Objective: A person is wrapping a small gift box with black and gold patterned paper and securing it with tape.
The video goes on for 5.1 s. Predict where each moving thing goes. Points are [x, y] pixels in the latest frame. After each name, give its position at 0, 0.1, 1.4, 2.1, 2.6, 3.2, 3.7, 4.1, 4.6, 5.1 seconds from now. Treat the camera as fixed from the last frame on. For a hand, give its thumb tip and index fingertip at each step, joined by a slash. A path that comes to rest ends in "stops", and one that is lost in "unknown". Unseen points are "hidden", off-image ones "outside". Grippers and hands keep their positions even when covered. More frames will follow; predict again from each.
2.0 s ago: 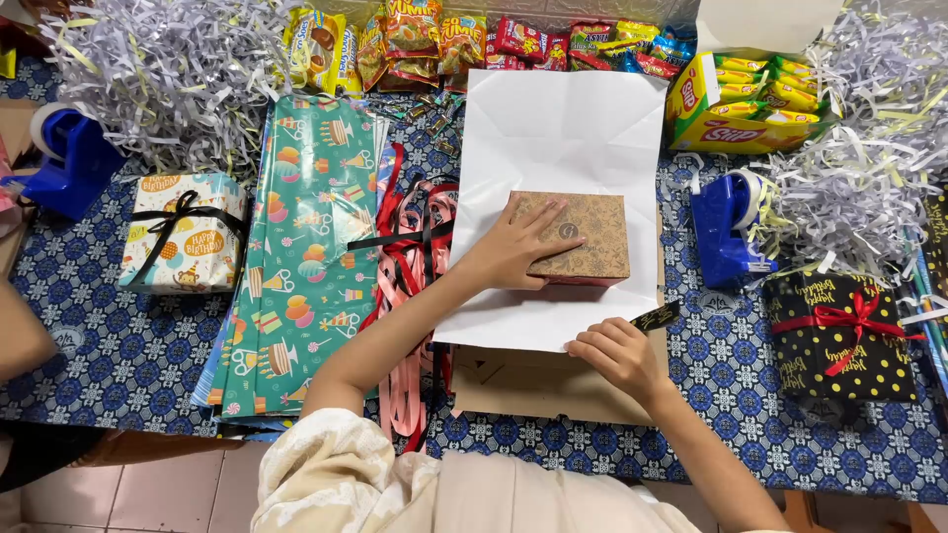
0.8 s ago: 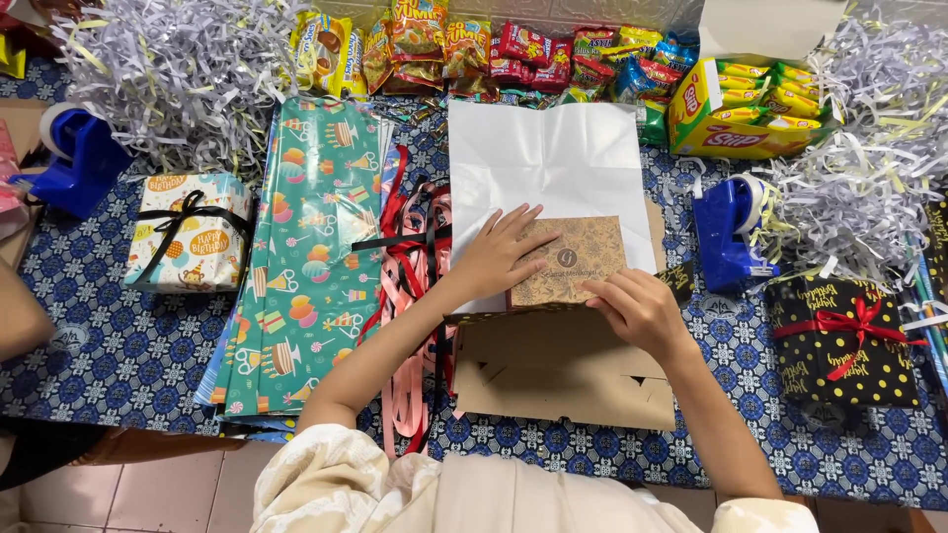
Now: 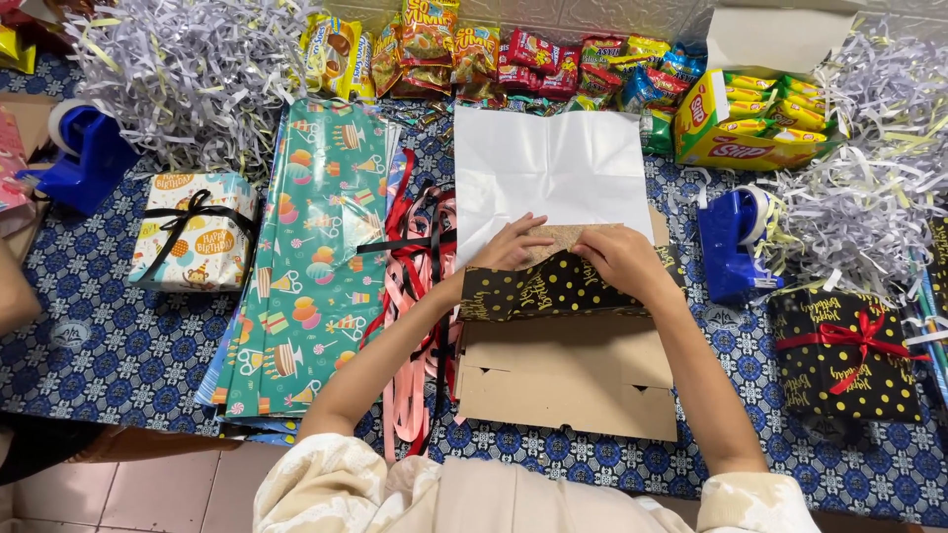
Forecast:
small brown patterned gift box: [569, 255] [568, 252] [554, 243] [560, 240] [565, 282] [571, 280] [571, 276] [567, 263] stops
black and gold wrapping paper with white back: [557, 222] [557, 220] [552, 225] [556, 225] [565, 261] [565, 262] [564, 257] [565, 253] stops
left hand: [520, 261]/[552, 240] [452, 264]/[526, 242] [530, 305]/[538, 288] [561, 314]/[582, 280] [556, 353]/[575, 323] [555, 350]/[579, 327] [558, 346]/[577, 319] [560, 337]/[576, 304] [561, 339]/[579, 297] [573, 344]/[586, 298]
right hand: [574, 245]/[586, 252] [579, 248]/[590, 255] [568, 246]/[584, 252] [572, 222]/[572, 224] [579, 271]/[575, 279] [582, 258]/[581, 265] stops

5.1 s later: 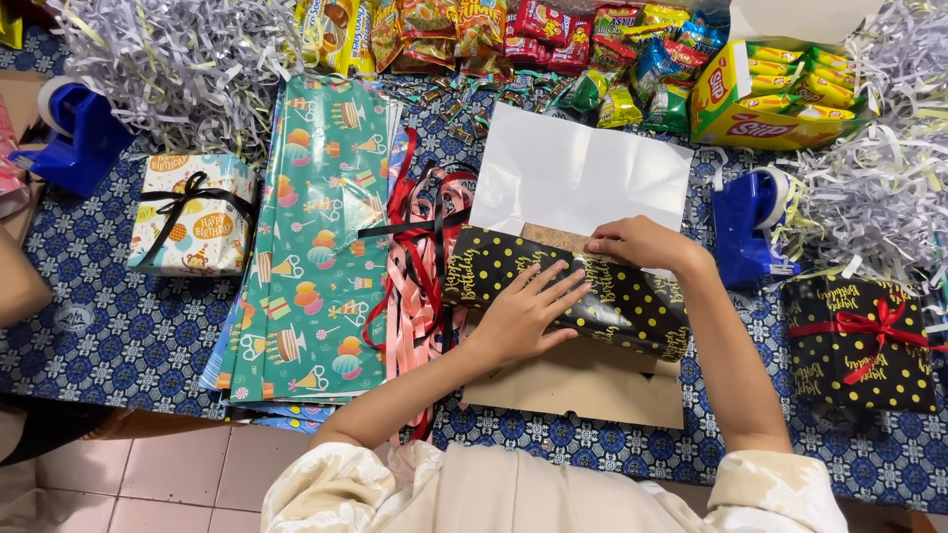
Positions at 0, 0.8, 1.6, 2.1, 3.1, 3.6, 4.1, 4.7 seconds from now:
black and gold wrapping paper with white back: [576, 237] [578, 240] [575, 239] [569, 237] [567, 233] [568, 237] [571, 261] [575, 274]
left hand: [578, 333]/[593, 286] [575, 336]/[594, 284] [553, 328]/[590, 284] stops
right hand: [587, 243]/[585, 250] [588, 241]/[583, 247] [588, 246]/[582, 246] [586, 229]/[582, 235] [584, 152]/[579, 128] [604, 141]/[609, 140] [628, 215]/[617, 214] [626, 268]/[617, 254]

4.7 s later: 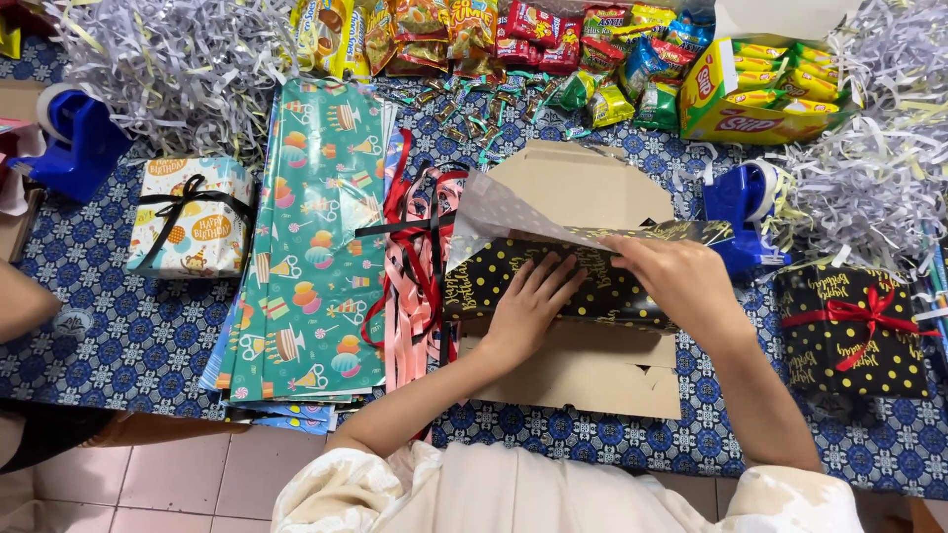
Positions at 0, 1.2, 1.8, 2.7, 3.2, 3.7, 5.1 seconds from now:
black and gold wrapping paper with white back: [570, 266] [560, 247] [559, 266] [554, 270] [567, 268] stops
left hand: [553, 322]/[584, 271] [554, 321]/[583, 272] [556, 314]/[574, 269] [553, 321]/[583, 271] [562, 319]/[563, 296] [584, 325]/[584, 271] [588, 319]/[571, 292]
right hand: [620, 258]/[611, 244] [541, 181]/[537, 160] [530, 259]/[520, 255] [568, 245]/[584, 239] [563, 296]/[560, 273] [674, 247]/[675, 236] [678, 293]/[656, 293]

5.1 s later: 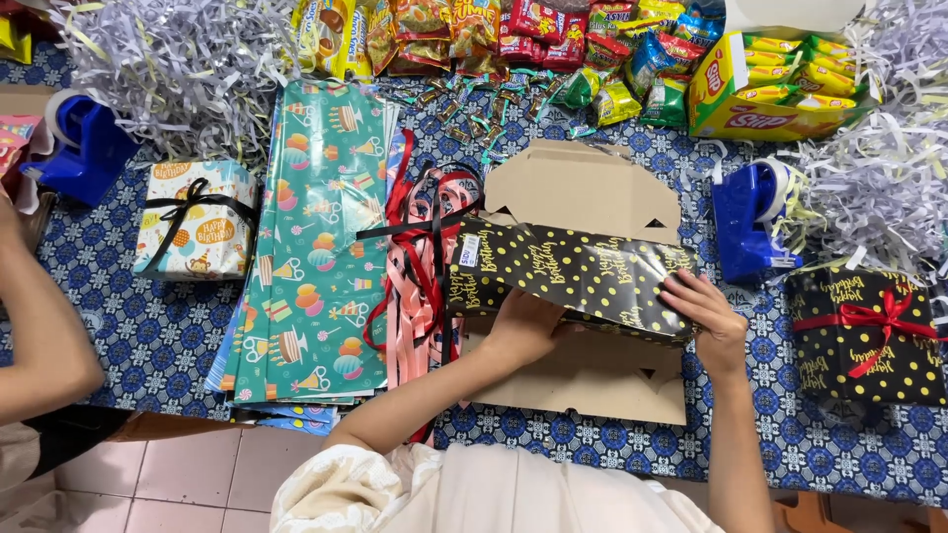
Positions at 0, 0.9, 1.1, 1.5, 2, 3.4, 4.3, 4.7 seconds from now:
left hand: [588, 325]/[572, 296] [591, 322]/[575, 291] [594, 322]/[571, 299] [599, 320]/[571, 300] [591, 317]/[572, 298] [464, 237]/[482, 236] [454, 247]/[467, 239] [518, 279]/[528, 255]
right hand: [682, 299]/[659, 299] [595, 334]/[600, 283] [583, 324]/[595, 289] [591, 316]/[591, 283] [582, 326]/[590, 288] [604, 318]/[596, 295] [611, 307]/[596, 288] [612, 297]/[598, 283]

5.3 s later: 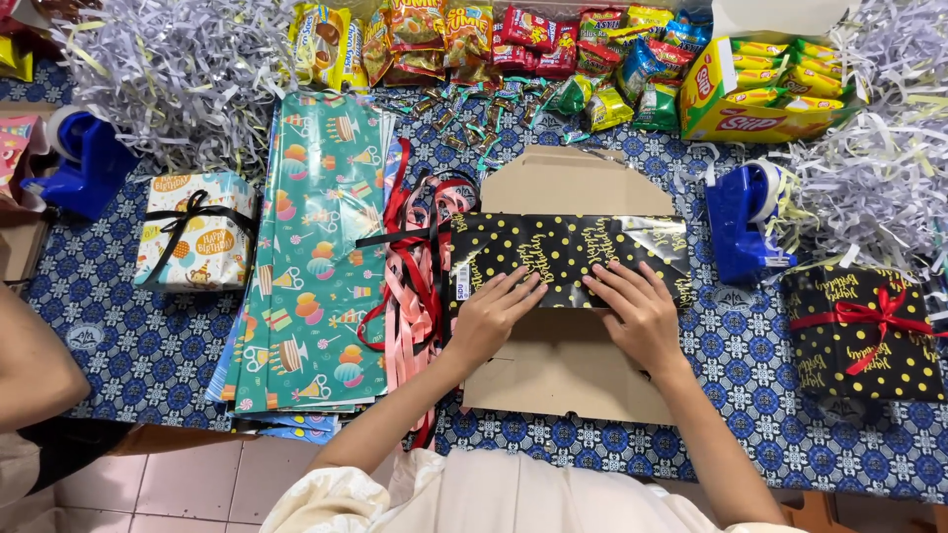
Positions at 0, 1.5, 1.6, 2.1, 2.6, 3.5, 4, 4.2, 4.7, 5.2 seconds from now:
black and gold wrapping paper with white back: [570, 262] [558, 251] stops
left hand: [520, 299]/[545, 287] [580, 301]/[579, 247] [580, 300]/[579, 246] [578, 292]/[578, 248] [579, 291]/[581, 249] [576, 290]/[591, 257] stops
right hand: [593, 298]/[585, 280] [612, 274]/[601, 250] [606, 283]/[598, 255] [600, 289]/[597, 258] [609, 286]/[604, 254] [660, 319]/[669, 325] [664, 308]/[672, 313] [665, 310]/[672, 314] [650, 282]/[660, 264] [608, 282]/[608, 262]

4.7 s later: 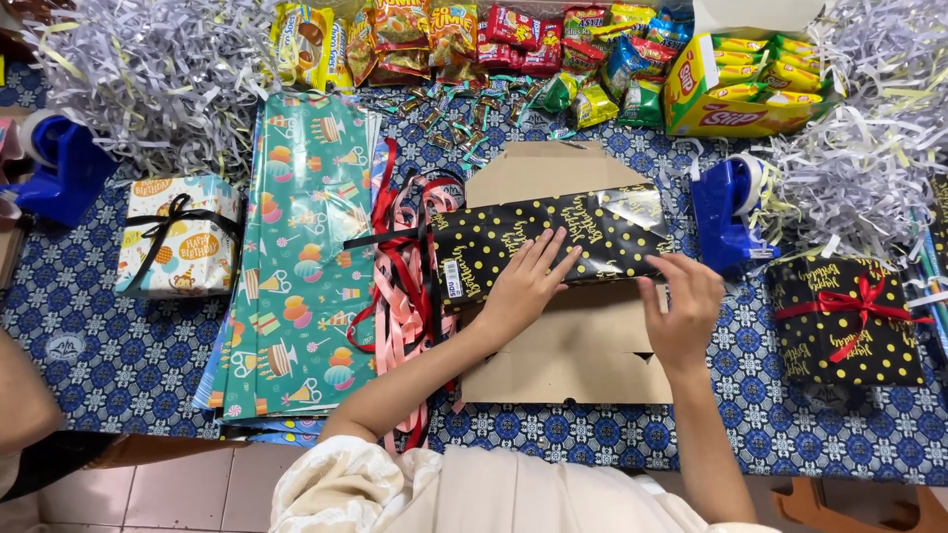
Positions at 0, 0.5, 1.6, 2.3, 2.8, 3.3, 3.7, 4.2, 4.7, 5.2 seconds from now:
left hand: [568, 283]/[581, 249] [565, 282]/[579, 248] [590, 283]/[607, 269] stops
right hand: [641, 275]/[650, 257] [599, 276]/[599, 256] [608, 278]/[607, 262] [819, 316]/[820, 303] [830, 325]/[838, 321] [771, 241]/[771, 246] [883, 248]/[885, 245] [772, 238]/[775, 244] [770, 243]/[767, 247] [770, 261]/[768, 265]

